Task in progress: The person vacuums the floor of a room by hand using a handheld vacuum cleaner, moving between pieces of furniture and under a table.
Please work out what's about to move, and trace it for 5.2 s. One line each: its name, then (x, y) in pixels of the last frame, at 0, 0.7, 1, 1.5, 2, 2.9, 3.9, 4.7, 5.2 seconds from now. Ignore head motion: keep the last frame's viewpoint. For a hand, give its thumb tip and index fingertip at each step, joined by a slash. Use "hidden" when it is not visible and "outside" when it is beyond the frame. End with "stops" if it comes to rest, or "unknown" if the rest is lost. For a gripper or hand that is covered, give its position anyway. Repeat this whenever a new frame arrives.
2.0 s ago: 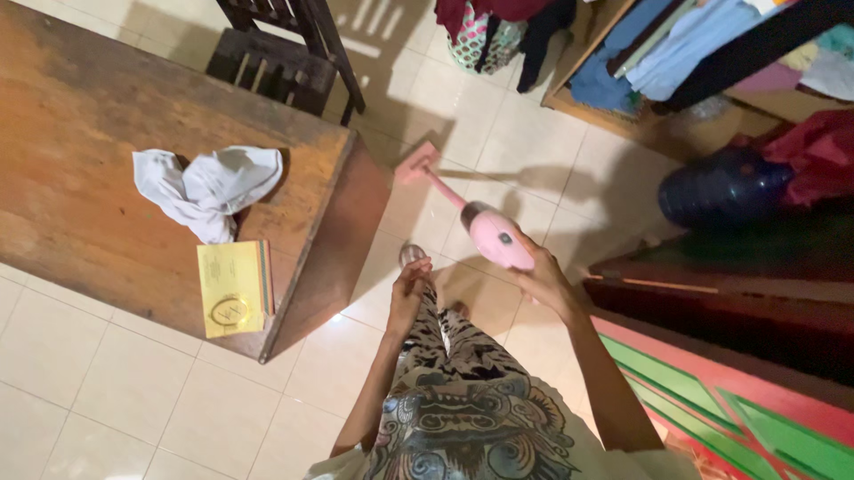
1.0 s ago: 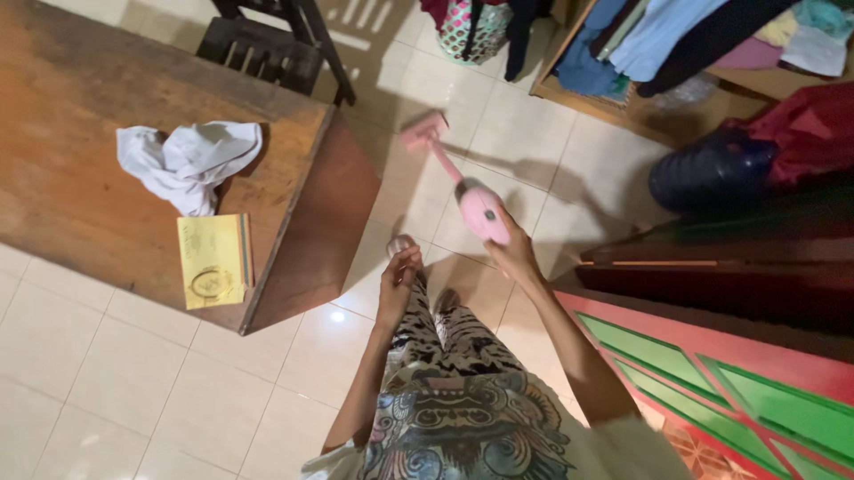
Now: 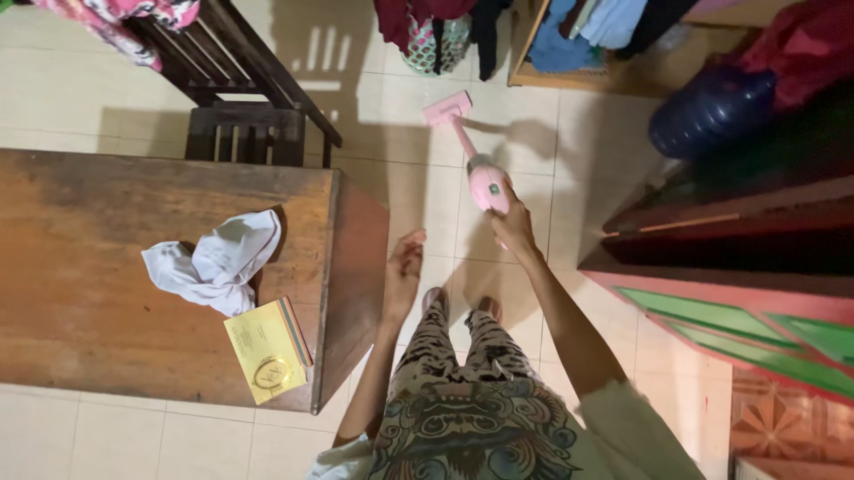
pink handheld stick vacuum cleaner: (484, 180) (516, 227) (504, 157) (556, 273) (556, 177) (627, 245) (698, 224) (648, 352) (573, 280)
left hand: (418, 255)/(423, 233) (412, 256)/(418, 242) (415, 256)/(422, 242) (429, 244)/(436, 233) (446, 245)/(454, 234) (511, 232)/(521, 221) (594, 223)/(602, 211) (533, 290)/(541, 276) (456, 350)/(463, 336)
right hand: (491, 212)/(507, 177) (520, 269)/(538, 240) (503, 186)/(523, 161) (559, 317)/(580, 289) (552, 201)/(572, 183) (630, 279)/(635, 260) (686, 255)/(724, 231) (644, 406)/(672, 368) (559, 320)/(591, 290)

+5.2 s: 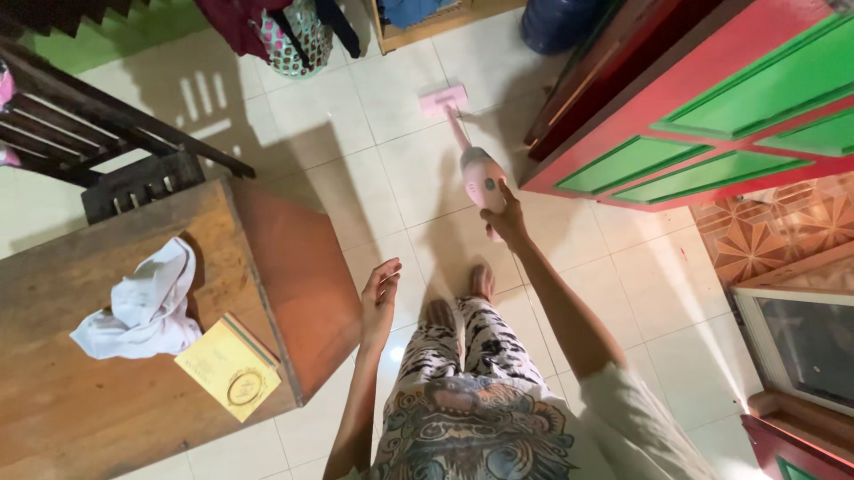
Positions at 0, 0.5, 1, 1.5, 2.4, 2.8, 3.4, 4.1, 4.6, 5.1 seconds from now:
pink handheld stick vacuum cleaner: (480, 175) (485, 263) (389, 239) (459, 311) (452, 347) (472, 444) outside outside outside (570, 468)
left hand: (394, 279)/(396, 264) (381, 297)/(382, 280) (377, 321)/(375, 305) (417, 381)/(414, 362) outside/(411, 464) outside outside outside outside outside
right hand: (485, 216)/(501, 177) (518, 308)/(514, 254) (412, 262)/(407, 225) (491, 341)/(478, 299) (471, 362)/(463, 347) (502, 475)/(490, 451) outside outside outside outside/(580, 479)

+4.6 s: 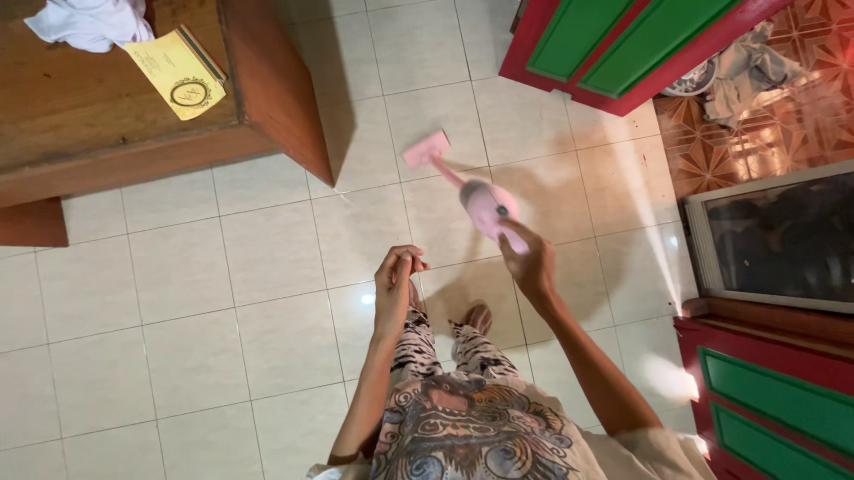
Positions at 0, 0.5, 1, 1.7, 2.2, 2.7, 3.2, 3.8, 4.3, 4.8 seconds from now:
pink handheld stick vacuum cleaner: (484, 204) (479, 181) (562, 235) (580, 194) (628, 244) (638, 223) (701, 301) (666, 207) (731, 237) (705, 226)
left hand: (408, 254)/(422, 255) (410, 259)/(425, 262) (463, 247)/(476, 252) (491, 252)/(503, 256) (546, 267)/(558, 272) (559, 287)/(570, 292) (593, 281)/(602, 290) (623, 231)/(629, 242) (652, 179)/(658, 191) (645, 176)/(648, 188)
right hand: (501, 236)/(503, 219) (488, 218)/(486, 192) (573, 272)/(580, 248) (585, 222)/(591, 202) (639, 277)/(643, 260) (643, 248)/(645, 232) (717, 334)/(721, 323) (652, 240)/(663, 219) (727, 267)/(737, 247) (694, 255)/(714, 246)

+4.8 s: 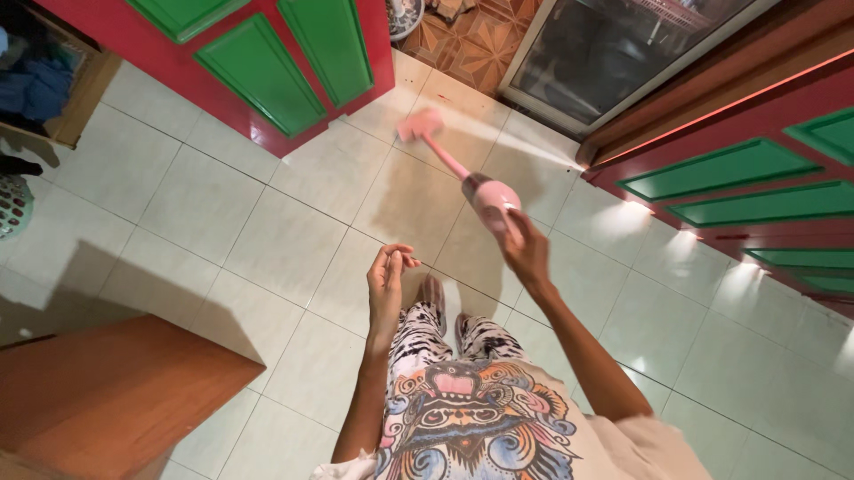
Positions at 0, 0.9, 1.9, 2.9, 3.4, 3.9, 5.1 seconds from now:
pink handheld stick vacuum cleaner: (490, 200) (515, 234) (572, 279) (602, 274) (600, 394) (509, 295) (385, 439)
left hand: (397, 251)/(412, 251) (402, 232)/(414, 234) (478, 266)/(488, 268) (520, 331)/(528, 334) (496, 359)/(505, 361) (448, 407)/(461, 407) outside
right hand: (505, 229)/(510, 208) (518, 279)/(541, 245) (580, 316)/(598, 298) (596, 301)/(619, 285) (620, 438)/(629, 397) (517, 326)/(530, 295) outside/(406, 436)

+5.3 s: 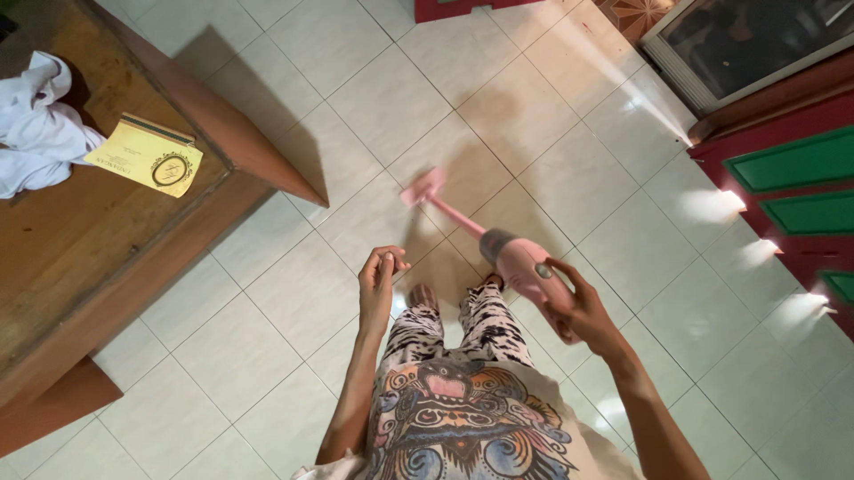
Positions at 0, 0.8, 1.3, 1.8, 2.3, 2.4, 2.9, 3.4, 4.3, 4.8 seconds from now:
pink handheld stick vacuum cleaner: (516, 260) (413, 224) (553, 366) (475, 364) (416, 387) (374, 365) (308, 377) (277, 324) (227, 326) (254, 405)
left hand: (388, 254)/(405, 255) (357, 340)/(372, 335) (446, 408)/(459, 404) outside outside outside outside outside outside outside
right hand: (540, 306)/(545, 260) (426, 260)/(431, 260) (592, 400)/(597, 399) (496, 391)/(500, 389) (447, 409)/(454, 407) (400, 383)/(408, 382) (329, 398)/(342, 399) (291, 346)/(308, 345) (251, 344)/(267, 341) (285, 417)/(301, 415)

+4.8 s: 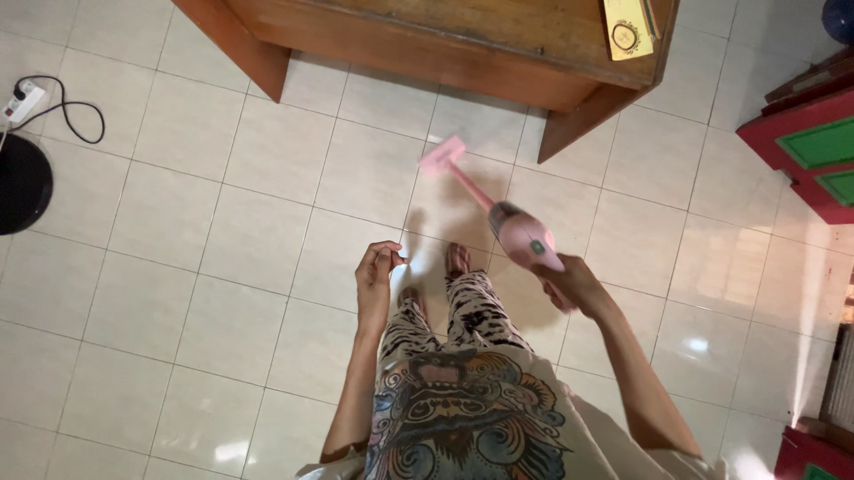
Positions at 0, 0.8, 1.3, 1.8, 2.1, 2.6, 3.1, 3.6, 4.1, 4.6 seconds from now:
pink handheld stick vacuum cleaner: (519, 233) (493, 271) (598, 408) (513, 317) (462, 249) (450, 279) (384, 149) (451, 149) (397, 107) (351, 110)
left hand: (386, 249)/(401, 251) (386, 337)/(399, 337) (471, 398)/(485, 397) (416, 391)/(430, 390) (369, 354)/(382, 349) (315, 297)/(331, 295) (284, 254)/(301, 251) (290, 184)/(307, 185) (279, 183)/(296, 180) (248, 230)/(264, 222)
right hand: (535, 266)/(537, 276) (505, 300)/(511, 314) (623, 449)/(616, 456) (523, 349)/(524, 353) (472, 276)/(476, 281) (476, 304)/(479, 316) (393, 161)/(403, 183) (474, 158)/(477, 181) (408, 119)/(411, 140) (360, 117)/(375, 140)

